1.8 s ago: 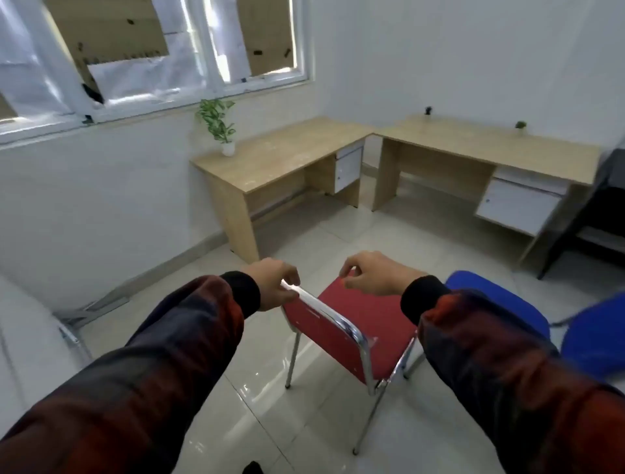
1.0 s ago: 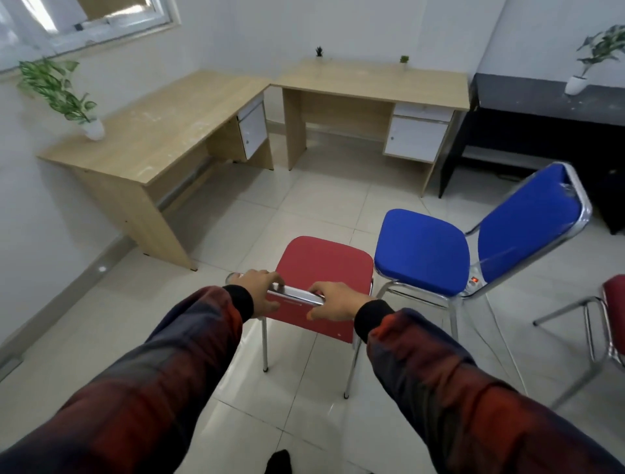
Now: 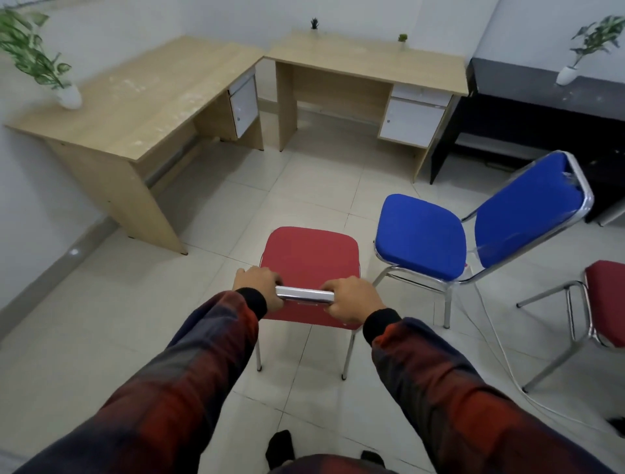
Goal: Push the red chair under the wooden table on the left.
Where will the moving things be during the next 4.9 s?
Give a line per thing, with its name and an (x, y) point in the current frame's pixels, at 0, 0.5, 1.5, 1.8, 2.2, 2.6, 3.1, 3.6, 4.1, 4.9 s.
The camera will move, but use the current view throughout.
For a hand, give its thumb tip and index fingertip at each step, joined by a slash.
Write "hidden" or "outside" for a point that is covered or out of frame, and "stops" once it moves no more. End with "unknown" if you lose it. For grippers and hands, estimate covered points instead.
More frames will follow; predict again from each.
red chair with chrome frame: (310, 274) (311, 293) (306, 305) (288, 285) (269, 270) (254, 258) (274, 238) (280, 223) (290, 212) (311, 200)
left hand: (281, 296)/(281, 289) (284, 324)/(282, 317) (294, 345)/(293, 335) (269, 321)/(274, 311) (249, 300)/(252, 294) (235, 285)/(235, 279) (266, 261)/(269, 259) (261, 248)/(265, 244) (278, 234)/(280, 232) (297, 221)/(296, 219)
right hand: (323, 303)/(317, 294) (328, 320)/(326, 311) (324, 334)/(348, 321) (304, 311)/(328, 302) (282, 296)/(306, 291) (262, 284)/(286, 282) (295, 259)/(319, 255) (289, 245)/(313, 242) (304, 232)/(326, 227) (321, 217)/(339, 213)

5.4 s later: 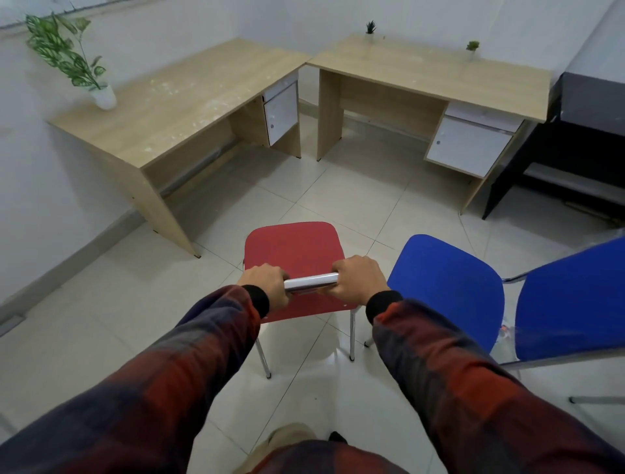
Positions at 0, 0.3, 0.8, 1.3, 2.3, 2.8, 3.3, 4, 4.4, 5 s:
red chair with chrome frame: (299, 263) (302, 260) (298, 242) (303, 231) (297, 194) (304, 175) (313, 176) (333, 179) (327, 163) (292, 142)
left hand: (287, 291)/(287, 287) (282, 288)/(283, 289) (270, 264)/(273, 260) (282, 254)/(286, 250) (267, 211)/(267, 205) (289, 193)/(285, 190) (306, 195)/(289, 197) (321, 186)/(311, 208) (317, 170)/(310, 188) (280, 149)/(275, 162)
right hand: (318, 285)/(339, 280) (315, 284)/(340, 278) (298, 263)/(322, 260) (312, 252)/(334, 248) (294, 209)/(307, 209) (308, 191)/(318, 186) (313, 187)/(333, 193) (344, 187)/(350, 191) (343, 163)/(348, 173) (302, 142)/(314, 156)

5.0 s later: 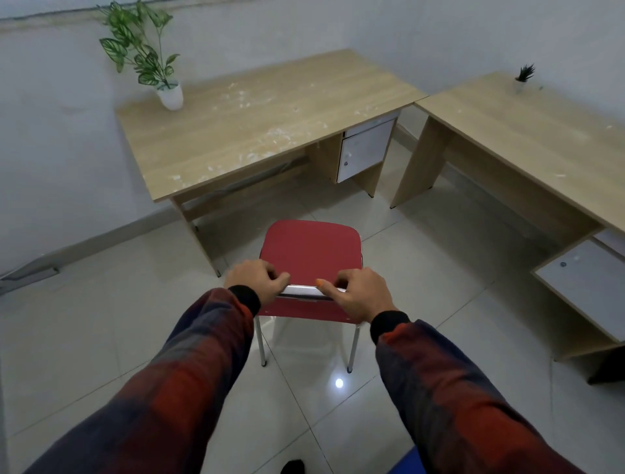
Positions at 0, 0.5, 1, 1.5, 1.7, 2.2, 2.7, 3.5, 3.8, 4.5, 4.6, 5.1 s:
red chair with chrome frame: (309, 267) (307, 251) (340, 230) (368, 223) (371, 222) (347, 206) (342, 189) (384, 179) (384, 175) (371, 158) (366, 158) (354, 149)
left hand: (287, 271)/(273, 287) (285, 253)/(273, 265) (331, 233)/(318, 247) (346, 229)/(328, 251) (358, 229)/(336, 250) (326, 215)/(317, 231) (312, 200)/(304, 215) (376, 184)/(365, 203) (369, 186)/(365, 203) (358, 167)/(357, 182) (352, 168)/(352, 182) (339, 157)/(339, 170)
right hand: (318, 279)/(335, 293) (318, 258)/(335, 277) (365, 229)/(378, 247) (380, 224)/(397, 237) (389, 220)/(414, 228) (356, 209)/(379, 222) (344, 193)/(366, 206) (402, 170)/(398, 183) (396, 171)/(411, 182) (383, 151)/(398, 158) (380, 151)/(388, 162) (366, 143)/(382, 147)

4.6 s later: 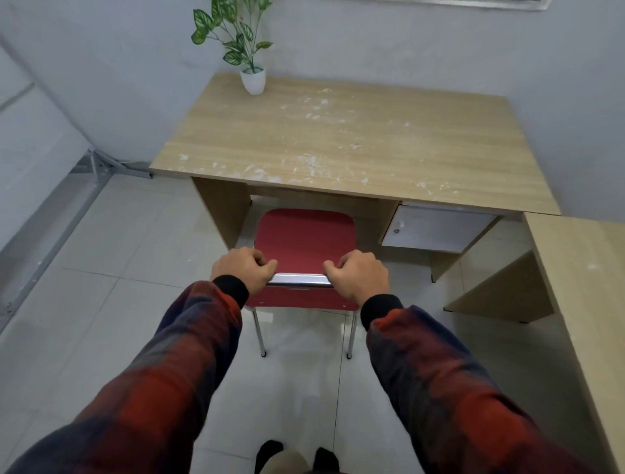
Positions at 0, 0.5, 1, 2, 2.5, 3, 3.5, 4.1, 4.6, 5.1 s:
red chair with chrome frame: (304, 258) (303, 245) (302, 242) (285, 229) (304, 233) (294, 231) (292, 231) (299, 232) (303, 219) (303, 219)
left hand: (272, 259)/(261, 275) (275, 235)/(265, 250) (271, 228)/(261, 243) (224, 184)/(216, 191) (257, 172)/(249, 181) (249, 178)/(238, 194) (248, 176)/(240, 188) (235, 169)/(235, 182) (206, 206)/(214, 178) (120, 285)/(133, 279)
right hand: (326, 260)/(339, 279) (326, 239)/(342, 256) (324, 227)/(334, 246) (266, 192)/(272, 214) (296, 177)/(304, 190) (293, 180)/(303, 192) (295, 179)/(299, 192) (279, 176)/(300, 177) (210, 208)/(236, 209) (137, 285)/(155, 284)

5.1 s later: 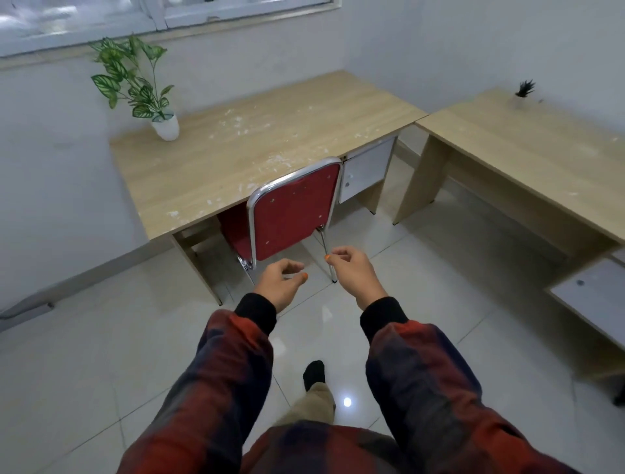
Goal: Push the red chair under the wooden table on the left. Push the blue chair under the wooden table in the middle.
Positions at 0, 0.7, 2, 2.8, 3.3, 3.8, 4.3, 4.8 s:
left hand: (305, 273)/(304, 268) (257, 369)/(261, 360) outside unknown
right hand: (327, 255)/(329, 252) (287, 352)/(286, 352) outside unknown

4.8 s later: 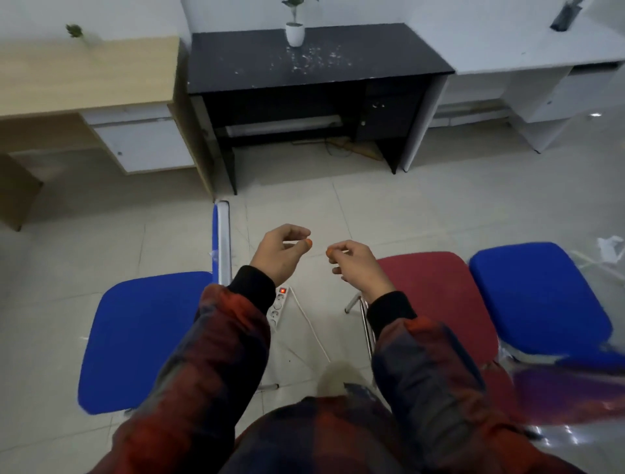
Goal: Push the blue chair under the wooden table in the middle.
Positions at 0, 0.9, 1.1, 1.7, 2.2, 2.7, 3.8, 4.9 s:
blue chair with chrome frame: (161, 327) (161, 327) (161, 327) (196, 324) (179, 330) (159, 339) (131, 361) (63, 406)
left hand: (307, 239)/(309, 234) (159, 216)/(157, 210) (191, 248)/(175, 265) (257, 272)/(237, 281) (243, 273)/(226, 275) (210, 295)/(194, 297) (159, 352)/(142, 359) outside
right hand: (329, 251)/(325, 252) (176, 197)/(174, 199) (187, 239)/(180, 240) (260, 243)/(248, 244) (234, 236)/(221, 234) (208, 255)/(197, 249) (169, 290)/(157, 289) outside/(58, 412)

